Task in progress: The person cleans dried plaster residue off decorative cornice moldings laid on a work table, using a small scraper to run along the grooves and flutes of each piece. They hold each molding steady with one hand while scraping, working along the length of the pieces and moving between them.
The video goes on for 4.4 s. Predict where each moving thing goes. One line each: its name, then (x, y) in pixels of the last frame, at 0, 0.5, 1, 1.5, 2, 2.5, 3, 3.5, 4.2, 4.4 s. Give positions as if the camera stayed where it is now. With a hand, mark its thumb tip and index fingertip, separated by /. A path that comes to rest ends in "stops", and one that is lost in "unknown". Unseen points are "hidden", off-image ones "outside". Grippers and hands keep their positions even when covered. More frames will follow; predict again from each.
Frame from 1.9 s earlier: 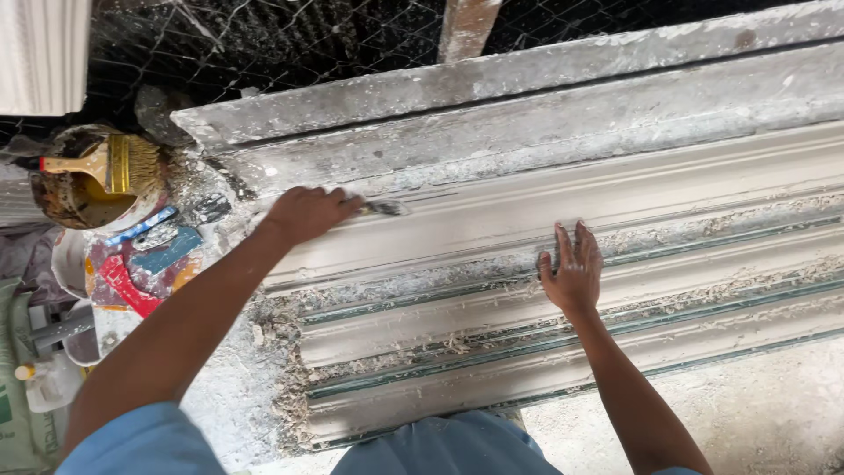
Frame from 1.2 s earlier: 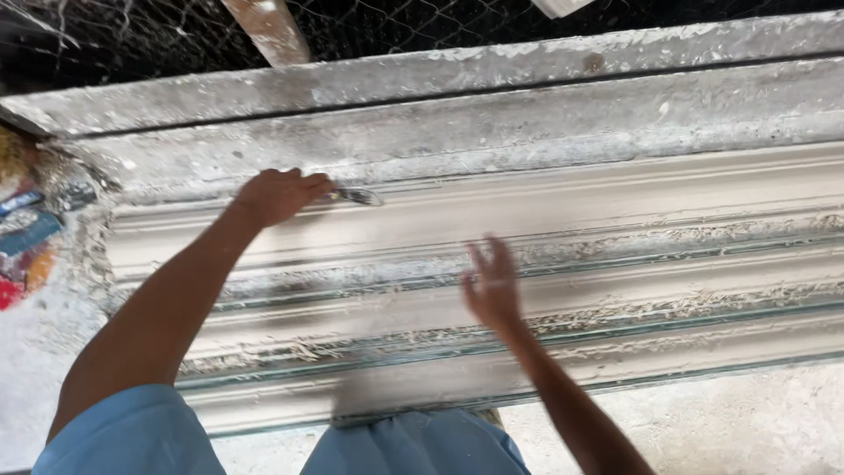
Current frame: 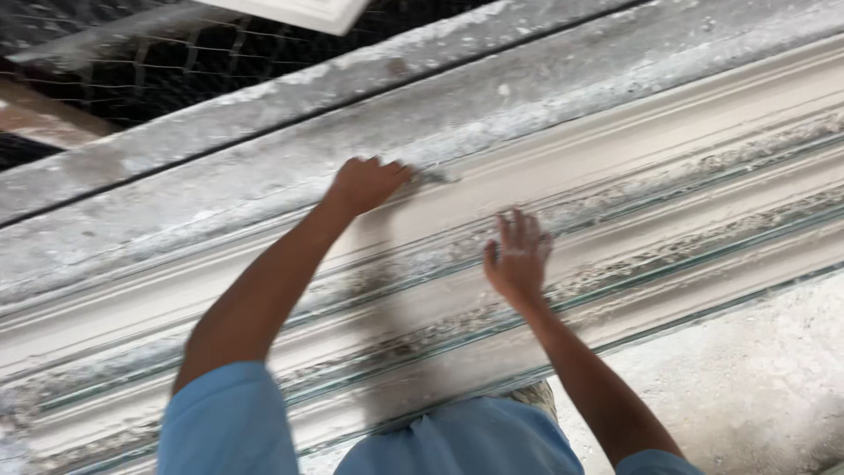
small metal scraper: (421, 177) (412, 183) (508, 144) (616, 106) (619, 112) (598, 123) (599, 129) (676, 104) (756, 82) (830, 54)
left hand: (393, 181)/(409, 170) (374, 191)/(402, 169) (476, 151)/(493, 138) (586, 110)/(593, 104) (602, 120)/(600, 108) (574, 130)/(599, 108) (576, 136)/(598, 118) (648, 112)/(662, 97) (734, 88)/(732, 82) (800, 61)/(798, 56)
right hand: (491, 243)/(500, 215) (685, 168)/(695, 138) (697, 169)/(701, 139) (695, 175)/(702, 142) (675, 180)/(689, 146) outside (843, 123)/outside (839, 127)/outside (838, 129)/outside (831, 125)/outside

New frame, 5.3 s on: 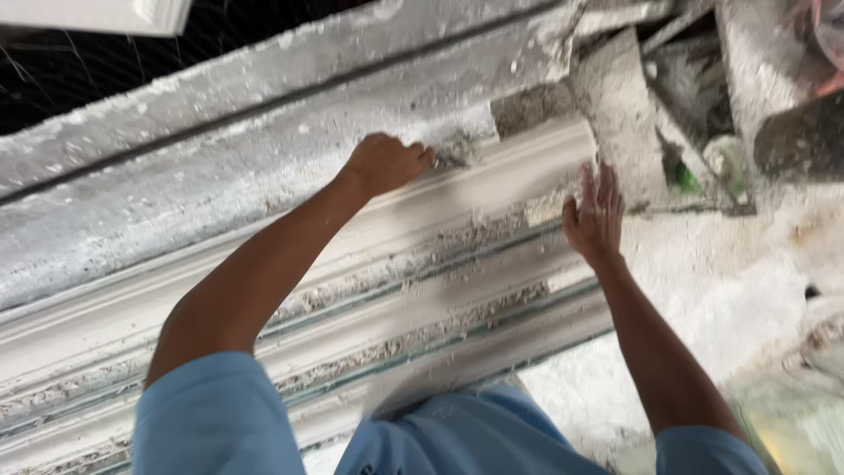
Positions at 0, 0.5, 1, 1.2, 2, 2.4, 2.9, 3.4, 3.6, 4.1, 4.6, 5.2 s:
small metal scraper: (443, 160) (482, 151) (513, 140) (561, 129) (420, 281) (491, 284) (621, 248) (615, 196) (598, 204) (621, 212) (604, 199) (599, 194)
left hand: (413, 166)/(421, 154) (452, 154)/(456, 145) (501, 143)/(499, 134) (530, 131)/(525, 124) (420, 310)/(421, 294) (479, 314)/(485, 299) (500, 241)/(488, 220) (500, 207)/(478, 178) (498, 210)/(477, 180) (494, 216)/(474, 187) stops
right hand: (571, 196)/(591, 164) (557, 200)/(585, 170) (551, 204)/(580, 174) (553, 205)/(580, 174) (517, 230)/(511, 226) (489, 313)/(488, 285) (641, 272)/(624, 252) (621, 211)/(614, 209) (624, 215)/(615, 204) (627, 222)/(619, 207) (622, 217)/(610, 206) (630, 214)/(622, 203)

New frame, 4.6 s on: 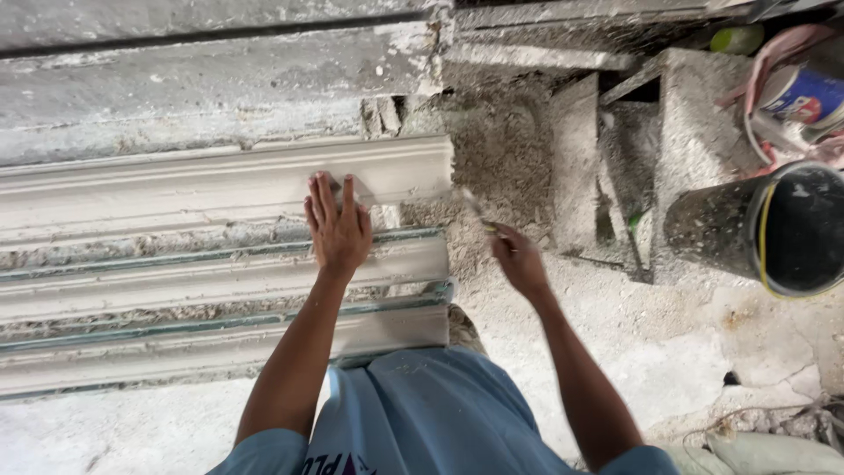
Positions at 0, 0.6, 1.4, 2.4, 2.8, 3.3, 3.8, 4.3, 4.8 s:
small metal scraper: (484, 220) (473, 212) (507, 219) (471, 185) (480, 182) (497, 171) (463, 151) stops
right hand: (493, 241)/(491, 228) (493, 239)/(495, 227) (502, 234)/(506, 221) (489, 212)/(491, 201) (491, 204)/(491, 200) (510, 187)/(507, 180) (481, 158)/(479, 166) (466, 166)/(469, 181) (466, 165)/(471, 167)

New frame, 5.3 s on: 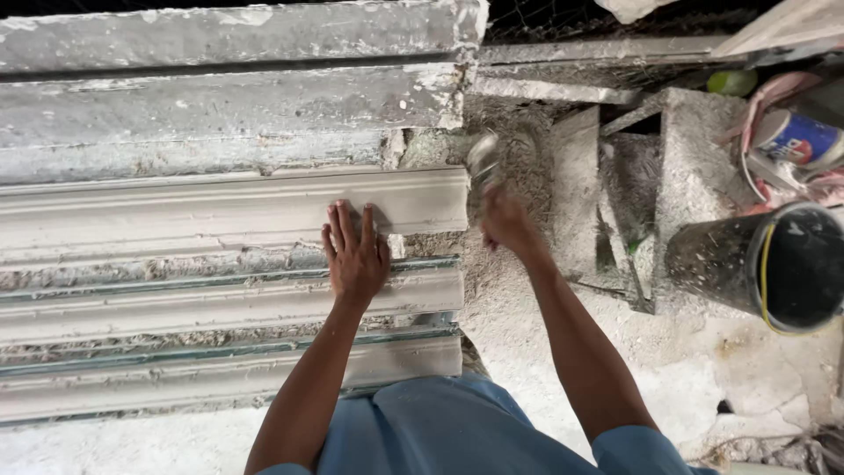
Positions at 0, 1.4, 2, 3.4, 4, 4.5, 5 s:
small metal scraper: (487, 172) (503, 208) (487, 190) (478, 215) (484, 207) (176, 386) outside
left hand: (378, 238)/(364, 204) (379, 240)/(364, 205) (375, 239)/(360, 205) (377, 235)/(361, 202) (383, 219)/(367, 189) (193, 396)/(208, 387) outside
right hand: (486, 188)/(477, 208) (516, 224)/(508, 213) (498, 205)/(495, 194) (485, 237)/(481, 230) (471, 246)/(492, 221) (228, 420)/(210, 391) (54, 433)/(67, 423)

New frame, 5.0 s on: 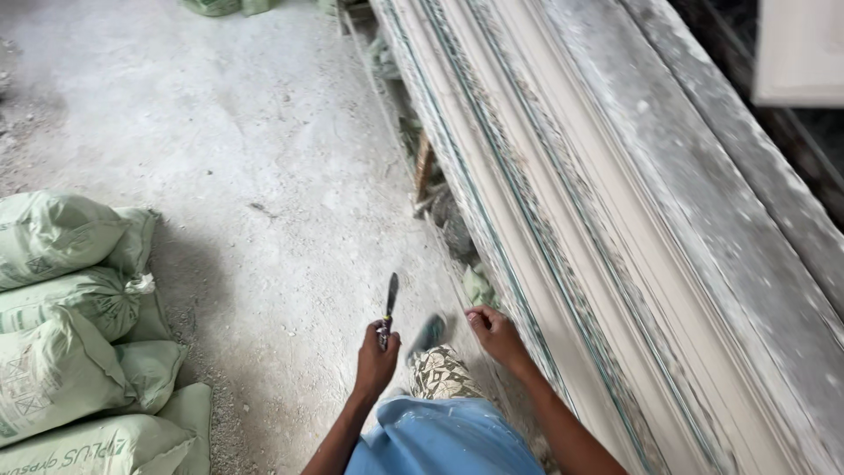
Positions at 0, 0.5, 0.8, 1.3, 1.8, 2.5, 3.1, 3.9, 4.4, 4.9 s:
small metal scraper: (389, 310) (393, 168) (415, 75) outside outside outside outside outside outside outside
left hand: (395, 334)/(387, 326) (396, 184)/(389, 166) (413, 95)/(409, 76) outside outside outside outside outside outside outside
right hand: (472, 315)/(469, 314) (464, 165)/(463, 177) (500, 104)/(502, 99) (500, 36)/(521, 27) (493, 37)/(526, 34) (491, 33)/(522, 33) (490, 33)/(520, 34) (489, 23)/(521, 20) (496, 37)/(530, 42) (463, 65)/(491, 95)

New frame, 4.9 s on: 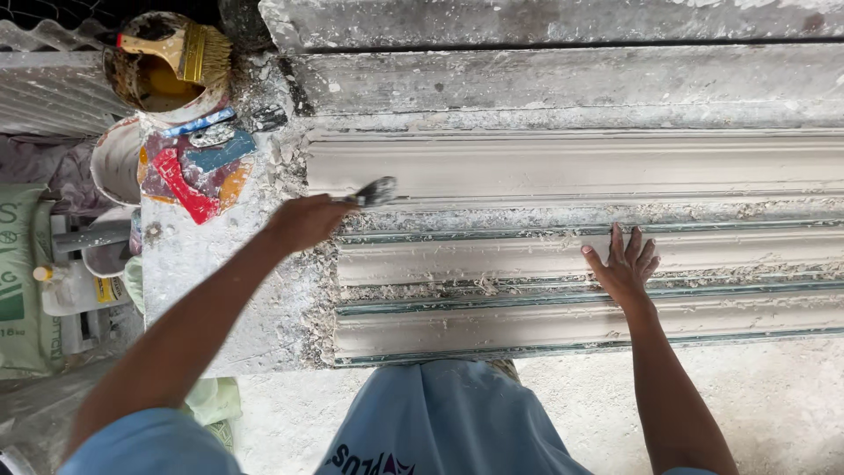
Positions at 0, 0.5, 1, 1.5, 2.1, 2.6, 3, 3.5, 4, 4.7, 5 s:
small metal scraper: (364, 198) (372, 199) (409, 196) (440, 193) (485, 193) (575, 194) (567, 194) (740, 188) (697, 191) (793, 188) (752, 190)
left hand: (340, 221)/(353, 208) (357, 221)/(371, 212) (388, 218)/(401, 205) (421, 215)/(433, 202) (469, 215)/(478, 204) (565, 216)/(566, 210) (546, 213)/(556, 203) (721, 206)/(717, 204) (685, 208)/(688, 199) (774, 204)/(779, 195) (735, 208)/(739, 197)
right hand: (581, 246)/(614, 219) (571, 261)/(613, 222) (567, 259)/(609, 218) (565, 257)/(608, 217) (689, 225)/(725, 199) (716, 214)/(732, 191) (722, 218)/(740, 194) (757, 222)/(768, 200) outside outside outside

